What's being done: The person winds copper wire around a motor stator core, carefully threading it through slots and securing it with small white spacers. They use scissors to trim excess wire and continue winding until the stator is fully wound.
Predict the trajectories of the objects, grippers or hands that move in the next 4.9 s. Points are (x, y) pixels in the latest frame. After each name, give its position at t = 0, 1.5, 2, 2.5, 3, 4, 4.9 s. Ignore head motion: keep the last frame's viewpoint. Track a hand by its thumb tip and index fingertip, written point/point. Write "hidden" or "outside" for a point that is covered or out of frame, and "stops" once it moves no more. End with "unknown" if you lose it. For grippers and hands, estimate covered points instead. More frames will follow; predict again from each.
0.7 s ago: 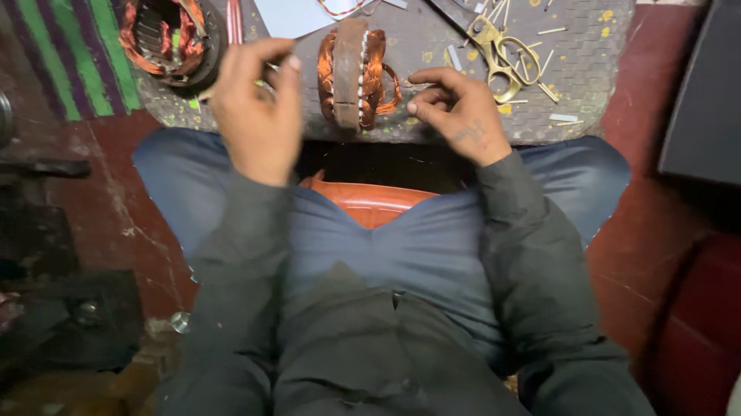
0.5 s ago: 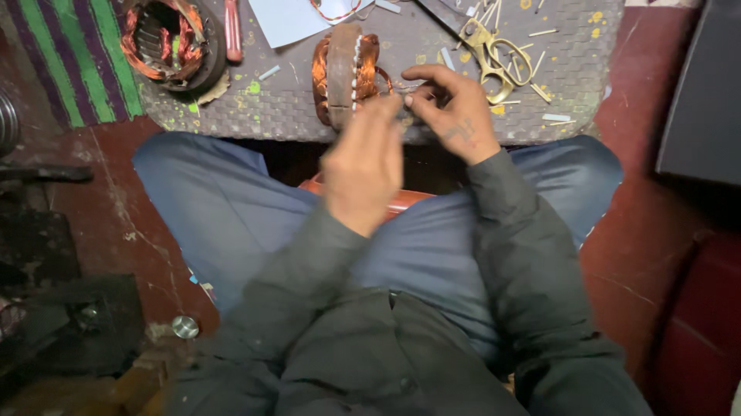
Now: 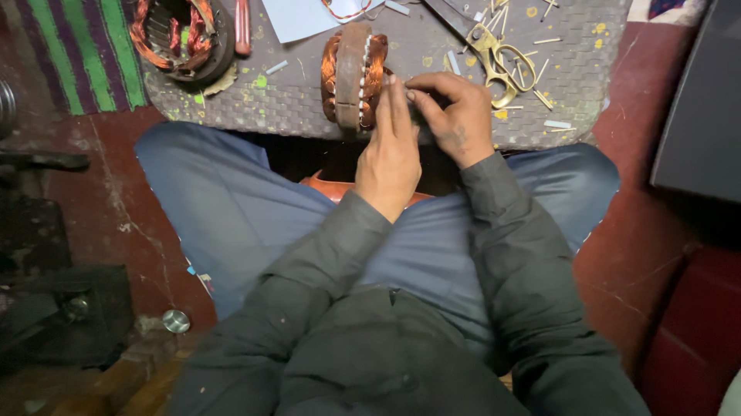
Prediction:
copper-wound stator with white slot spacers: (353, 79) (353, 79) (353, 79) (343, 79) stops
left hand: (412, 132)/(391, 80) (404, 121)/(403, 96) (412, 118)/(405, 100) (411, 108)/(419, 107) stops
right hand: (413, 92)/(414, 82) (420, 93)/(427, 90) (420, 96)/(426, 91) (426, 103)/(426, 111) (423, 121)/(413, 92) (421, 119)/(421, 104) (455, 99)/(444, 124)

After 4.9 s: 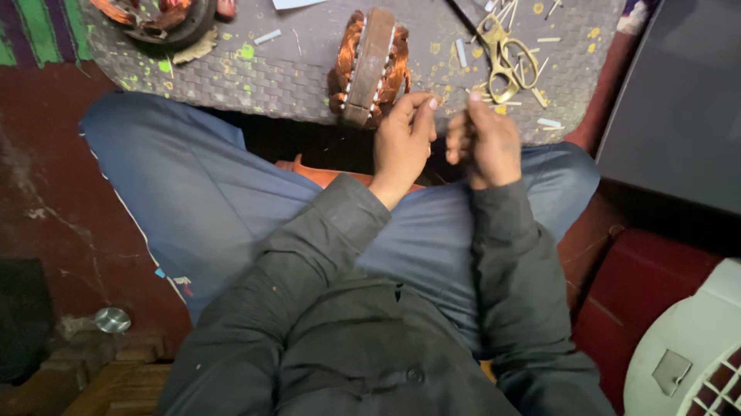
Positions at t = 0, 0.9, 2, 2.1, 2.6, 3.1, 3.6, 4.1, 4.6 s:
copper-wound stator with white slot spacers: (369, 67) (369, 67) (369, 67) (369, 67) (369, 67) (351, 49) (346, 48) stops
left hand: (434, 105)/(437, 104) (432, 105)/(436, 103) (433, 107)/(434, 105) (433, 107)/(434, 102) (384, 147)/(382, 131) (325, 50)/(329, 26) (333, 35)/(335, 16) (339, 47)/(340, 27) (357, 38)/(362, 3)
right hand: (473, 99)/(458, 123) (464, 112)/(478, 91) (462, 97)/(454, 124) (477, 92)/(462, 130) (509, 116)/(508, 120) (388, 64)/(400, 47) (394, 50)/(397, 44) (393, 51)/(398, 48) (388, 54)/(391, 50)

